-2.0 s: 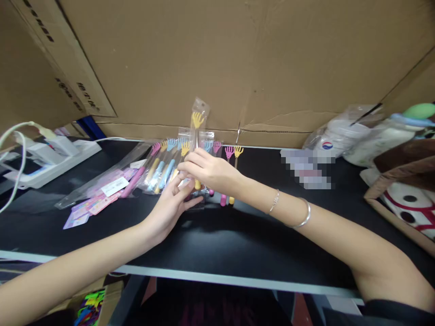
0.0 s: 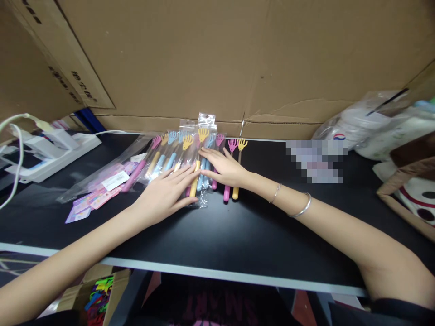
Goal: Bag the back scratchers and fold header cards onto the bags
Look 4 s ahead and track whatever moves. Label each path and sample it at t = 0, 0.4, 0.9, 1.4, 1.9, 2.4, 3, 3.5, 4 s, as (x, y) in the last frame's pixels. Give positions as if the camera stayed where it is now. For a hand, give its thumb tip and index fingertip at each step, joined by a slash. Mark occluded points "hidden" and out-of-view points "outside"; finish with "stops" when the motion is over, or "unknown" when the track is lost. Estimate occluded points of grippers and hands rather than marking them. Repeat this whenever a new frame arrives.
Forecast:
left hand: (201, 199)/(202, 172) (201, 195)/(202, 174) (198, 192)/(199, 174) (219, 180)/(218, 168) (231, 183)/(232, 169) (230, 184)/(232, 168) (233, 188)/(233, 166) (216, 163)/(219, 139) (120, 172)/(118, 162)
right hand: (199, 172)/(196, 153) (203, 167)/(197, 154) (241, 168)/(234, 166) (249, 177)/(242, 173) (251, 175)/(243, 169) (244, 185)/(233, 172) (249, 178)/(236, 172) (251, 176)/(245, 162) (251, 176)/(245, 162)

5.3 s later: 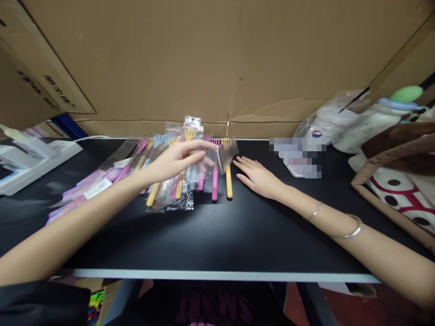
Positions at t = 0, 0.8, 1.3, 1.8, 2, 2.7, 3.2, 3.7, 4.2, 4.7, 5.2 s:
clear plastic bag: (214, 160) (227, 165) (229, 168) (228, 168) (230, 166) (233, 168) (226, 178) (236, 185) (233, 174) (234, 173) (232, 171)
left hand: (208, 153)/(216, 147) (208, 172)/(216, 158) (210, 174)/(219, 163) (211, 174)/(221, 163) (216, 168)/(223, 157) (219, 171)/(228, 165) (220, 172)/(230, 165) (226, 185)/(234, 182) (220, 171)/(227, 167) (225, 177)/(231, 158) (223, 181)/(222, 175)
right hand: (237, 175)/(231, 163) (246, 155)/(238, 158) (255, 147)/(250, 153) (256, 146)/(252, 153) (250, 149)/(246, 154) (243, 158)/(238, 162) (241, 160)/(236, 159) (242, 161)/(234, 162) (239, 166)/(228, 164) (243, 170)/(227, 155) (233, 181)/(221, 169)

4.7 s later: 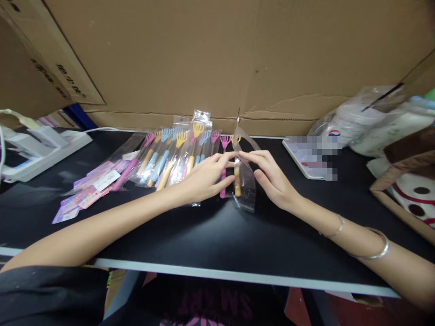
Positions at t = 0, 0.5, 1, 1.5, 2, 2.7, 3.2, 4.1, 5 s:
clear plastic bag: (244, 172) (241, 169) (235, 178) (245, 182) (252, 195) (250, 193) (247, 182) (228, 160) (227, 150)
left hand: (234, 175)/(241, 155) (232, 179)/(231, 173) (228, 164)/(224, 167) (233, 171)/(228, 174) (237, 189)/(234, 195) (233, 186)/(234, 190) (231, 179)/(236, 181) (201, 134)/(213, 134) (182, 133)/(193, 136)
right hand: (256, 170)/(238, 153) (241, 180)/(230, 167) (243, 180)/(236, 172) (247, 171)/(246, 174) (250, 173)/(248, 181) (240, 179)/(233, 176) (244, 170)/(240, 171) (255, 157)/(243, 161) (257, 160)/(257, 151)

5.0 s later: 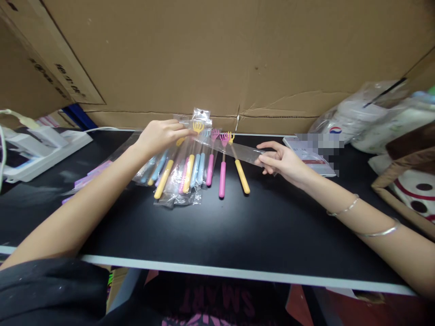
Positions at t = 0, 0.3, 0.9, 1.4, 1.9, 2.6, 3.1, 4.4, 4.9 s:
yellow back scratcher: (238, 163) (238, 163) (238, 163) (238, 163) (238, 163) (238, 163) (238, 163) (238, 163) (250, 164)
clear plastic bag: (228, 148) (230, 152) (227, 161) (224, 162) (223, 162) (220, 160) (220, 159) (217, 153) (216, 154)
left hand: (182, 131)/(193, 135) (197, 153)/(201, 139) (214, 167)/(223, 154) (214, 167)/(220, 156) (214, 169)/(222, 156) (216, 165)/(221, 155) (215, 166)/(222, 155) (217, 162)/(224, 150) (217, 161)/(224, 150)
right hand: (257, 157)/(257, 148) (256, 158)/(257, 151) (255, 158)/(258, 151) (255, 159)/(254, 153) (255, 157)/(248, 153) (253, 158)/(244, 154) (254, 157)/(245, 150) (258, 154)/(258, 153) (249, 171)/(253, 172)

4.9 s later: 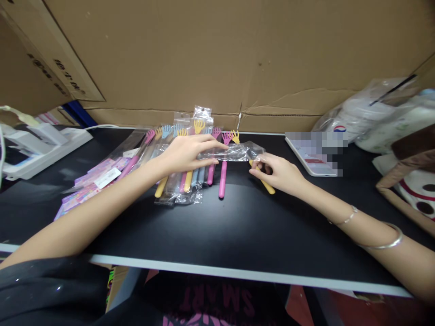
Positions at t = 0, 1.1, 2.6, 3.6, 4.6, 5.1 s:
yellow back scratcher: (252, 163) (275, 153) (282, 158) (262, 165) (248, 164) (243, 163)
clear plastic bag: (217, 152) (218, 153) (211, 144) (216, 156) stops
left hand: (218, 160)/(225, 148) (218, 161)/(222, 146) (208, 153)/(212, 139) (217, 163)/(222, 148) (216, 163)/(221, 151) (216, 163)/(221, 153)
right hand: (251, 170)/(255, 171) (277, 157)/(271, 148) (278, 159)/(279, 165) (262, 166)/(262, 169) (263, 175)/(260, 171) (260, 171)/(259, 172)

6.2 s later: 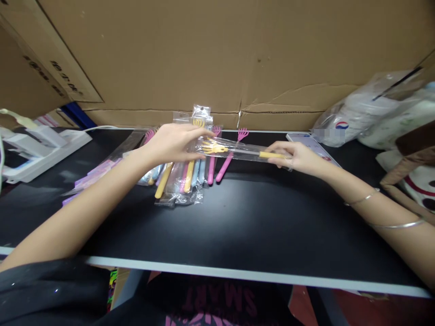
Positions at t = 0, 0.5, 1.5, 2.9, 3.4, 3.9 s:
yellow back scratcher: (249, 152) (244, 155) (236, 149) (233, 144) (238, 136) (247, 153)
clear plastic bag: (235, 149) (232, 153) (229, 147) (229, 144) (236, 136) (245, 151)
left hand: (204, 155)/(209, 135) (208, 158)/(214, 143) (204, 155)/(212, 139) (207, 149)/(210, 138) (206, 141)/(206, 136) (226, 135)/(225, 133)
right hand: (265, 161)/(264, 157) (263, 167)/(260, 158) (272, 152)/(268, 142) (278, 140)/(274, 143) (306, 112)/(284, 126) (283, 190)/(284, 196)

